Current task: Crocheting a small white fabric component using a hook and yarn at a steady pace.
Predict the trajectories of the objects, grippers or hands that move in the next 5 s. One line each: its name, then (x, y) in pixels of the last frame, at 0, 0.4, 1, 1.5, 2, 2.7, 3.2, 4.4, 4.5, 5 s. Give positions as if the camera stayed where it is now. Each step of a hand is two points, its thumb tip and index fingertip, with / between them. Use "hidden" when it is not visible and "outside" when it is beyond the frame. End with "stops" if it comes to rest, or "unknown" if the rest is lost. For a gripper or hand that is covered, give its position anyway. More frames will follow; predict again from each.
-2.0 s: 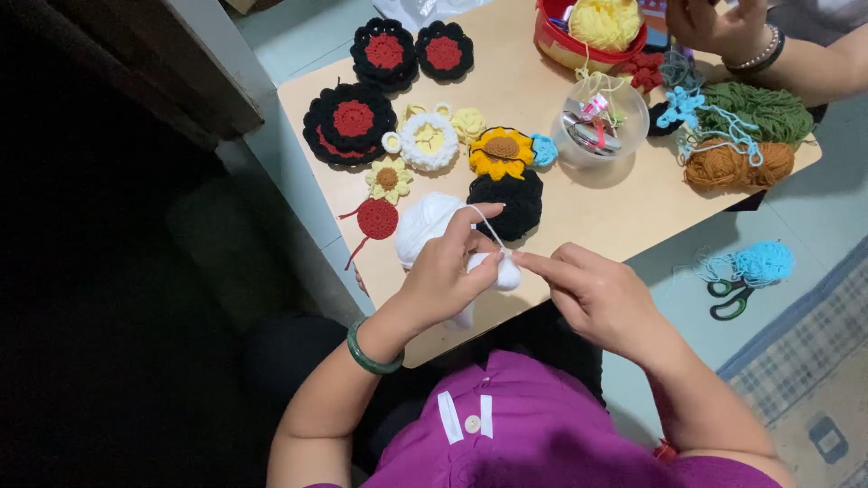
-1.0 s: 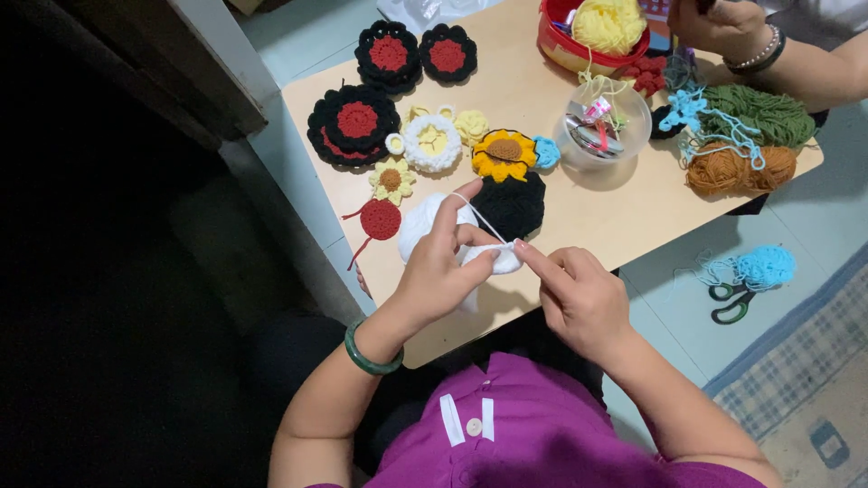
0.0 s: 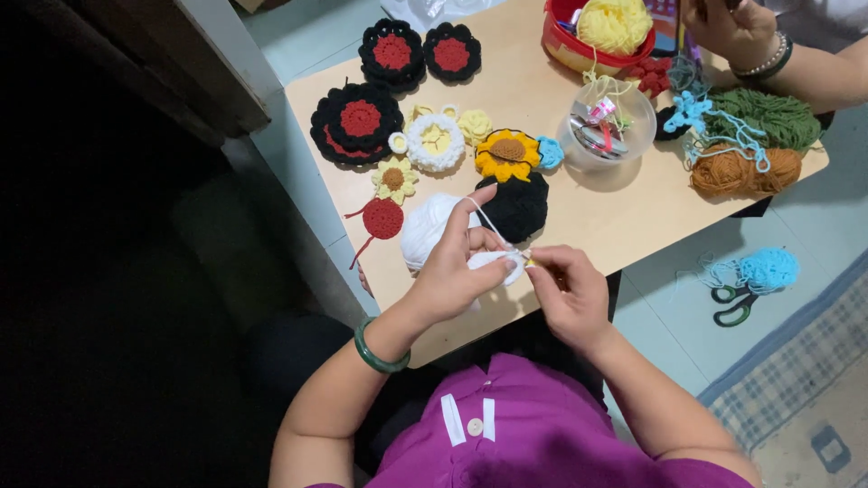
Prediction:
white crocheted piece: (495, 267) (488, 272) (489, 287) (494, 287) (490, 299) (499, 271) (500, 261) (498, 261) (493, 264) (486, 275)
yellow-handled crochet hook: (532, 263) (535, 267) (542, 286) (541, 279) (541, 279) (535, 272) (531, 267) (534, 286) (523, 274) (531, 270)
left hand: (510, 266)/(492, 191) (497, 270)/(497, 194) (509, 285)/(524, 223) (502, 264)/(497, 204) (496, 268)/(499, 217) (506, 269)/(509, 220) (510, 264)/(490, 199) (515, 270)/(498, 199) (511, 269)/(500, 201) (498, 281)/(498, 204)
right hand: (532, 264)/(534, 252) (538, 271)/(533, 267) (549, 289)/(529, 264) (541, 272)/(522, 247) (540, 277)/(518, 261) (557, 281)/(526, 261) (533, 270)/(527, 246) (530, 269)/(526, 250) (528, 273)/(525, 258) (536, 275)/(527, 267)

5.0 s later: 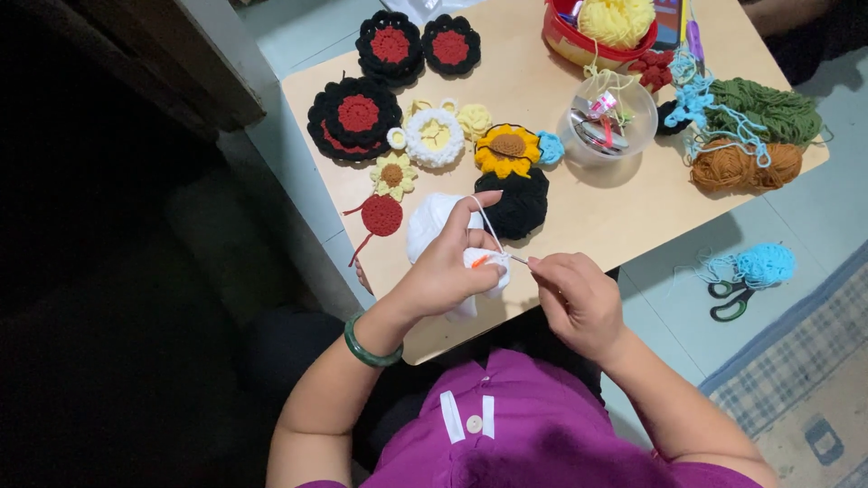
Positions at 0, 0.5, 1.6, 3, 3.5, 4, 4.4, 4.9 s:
white crocheted piece: (486, 271) (471, 285) (492, 299) (494, 266) (504, 270) (496, 265) (486, 270) (481, 285)
yellow-handled crochet hook: (532, 266) (533, 278) hidden hidden (526, 280) (528, 255) (530, 256) (549, 284)
left hand: (498, 277)/(498, 199) (485, 281)/(513, 223) (500, 269)/(510, 222) (495, 265)/(496, 198) (515, 263)/(528, 220) (506, 266)/(497, 195) (498, 270)/(504, 203) (494, 277)/(517, 221)
right hand: (536, 271)/(528, 264) (542, 281)/(532, 280) (554, 278)/(523, 262) (547, 276)/(518, 250) (532, 273)/(517, 246) (533, 263)/(527, 251) (545, 267)/(533, 258) (555, 285)/(542, 277)

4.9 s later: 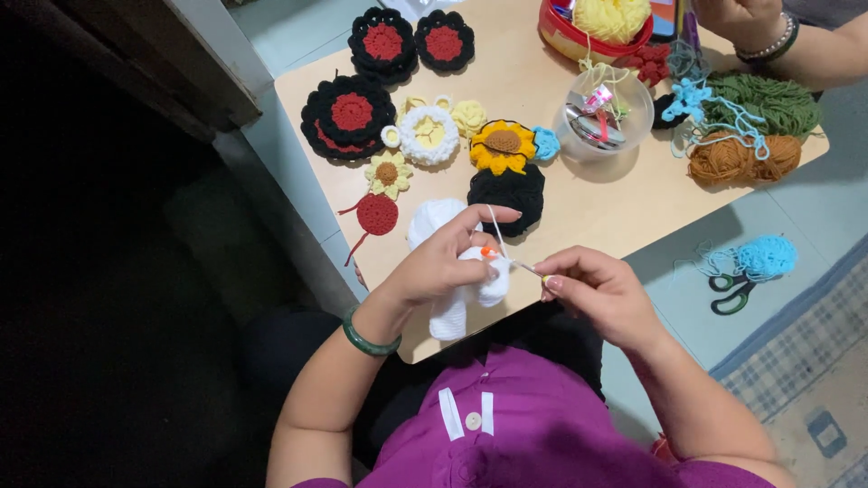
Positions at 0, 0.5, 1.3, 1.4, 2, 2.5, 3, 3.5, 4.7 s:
left hand: (490, 275)/(513, 218) (505, 263)/(504, 207) (501, 265)/(505, 206) (501, 261)/(504, 205) (496, 264)/(503, 211) (487, 269)/(498, 219) (485, 268)/(499, 222) (485, 264)/(498, 217) (497, 266)/(502, 213)
right hand: (552, 281)/(539, 273) (542, 269)/(524, 241) (542, 274)/(523, 245) (543, 276)/(524, 248) (543, 278)/(522, 253) (558, 275)/(518, 261) (559, 275)/(519, 266) (554, 274)/(517, 262) (550, 271)/(522, 249)

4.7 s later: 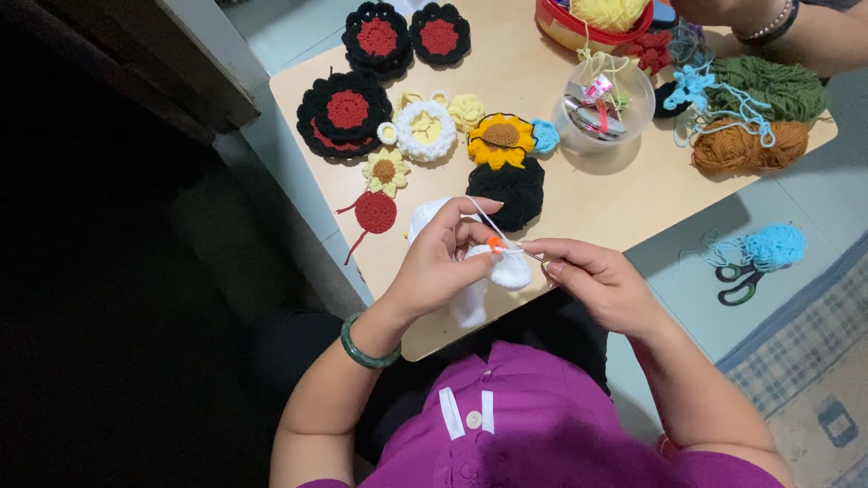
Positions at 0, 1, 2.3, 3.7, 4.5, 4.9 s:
white crocheted piece: (491, 277) (488, 282) (495, 270) (505, 260) (490, 258) (494, 266)
left hand: (496, 263)/(499, 208) (493, 265)/(495, 210) (501, 258)/(498, 209) (505, 254)/(467, 188) (490, 248)/(484, 188) (495, 254)/(498, 191)

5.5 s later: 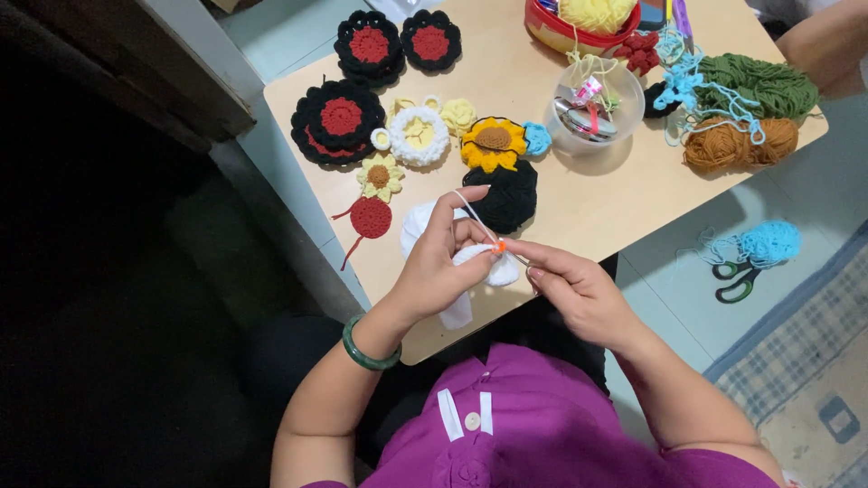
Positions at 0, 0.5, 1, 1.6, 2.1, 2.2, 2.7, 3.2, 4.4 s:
white crocheted piece: (486, 271) (483, 270) (489, 262) (498, 258) (490, 263) (489, 263) stops
yellow-handled crochet hook: (530, 270) (530, 267) (538, 264) (545, 257) (545, 259) (543, 258) stops
left hand: (489, 255)/(485, 188) (491, 257)/(485, 190) (499, 255)/(497, 188) (508, 251)/(507, 184) (503, 254)/(504, 189) (502, 255)/(504, 189) (507, 254)/(502, 186) (507, 248)/(501, 184) (503, 262)/(494, 186)
right hand: (533, 270)/(500, 239) (528, 270)/(497, 238) (538, 262)/(510, 230) (546, 259)/(518, 228) (545, 253)/(518, 226) (542, 254)/(516, 227) (534, 258)/(512, 233) (531, 255)/(510, 227) (536, 255)/(510, 226)

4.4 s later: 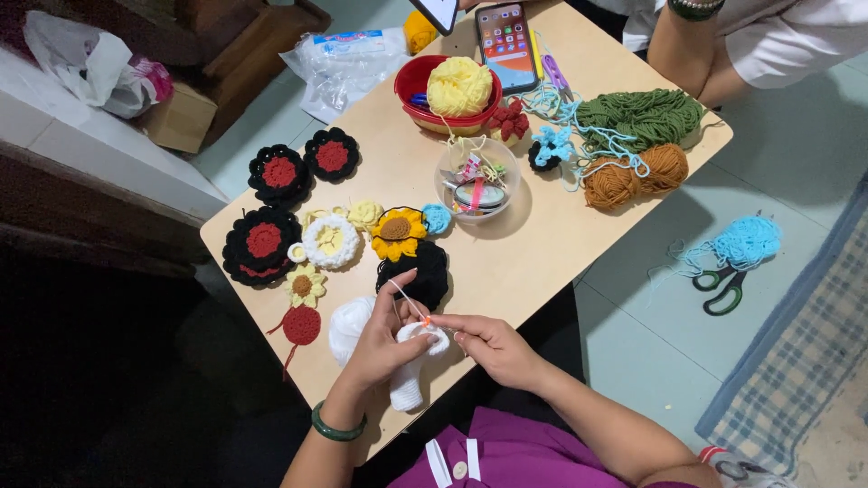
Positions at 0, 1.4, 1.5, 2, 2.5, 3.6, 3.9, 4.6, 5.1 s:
white crocheted piece: (418, 351) (412, 353) (411, 353) (404, 355) (402, 357) (404, 363) stops
left hand: (434, 340)/(411, 270) (422, 328)/(397, 271) (420, 327)/(394, 269) (414, 317)/(394, 267) (417, 321)/(404, 272) (417, 326)/(405, 277) stops
right hand: (454, 332)/(423, 310) (445, 342)/(433, 306) (444, 341)/(432, 306) (384, 44)/(418, 6) (374, 11)/outside (479, 21)/(481, 16) (469, 24)/(475, 17) (394, 37)/outside (396, 48)/(425, 0)

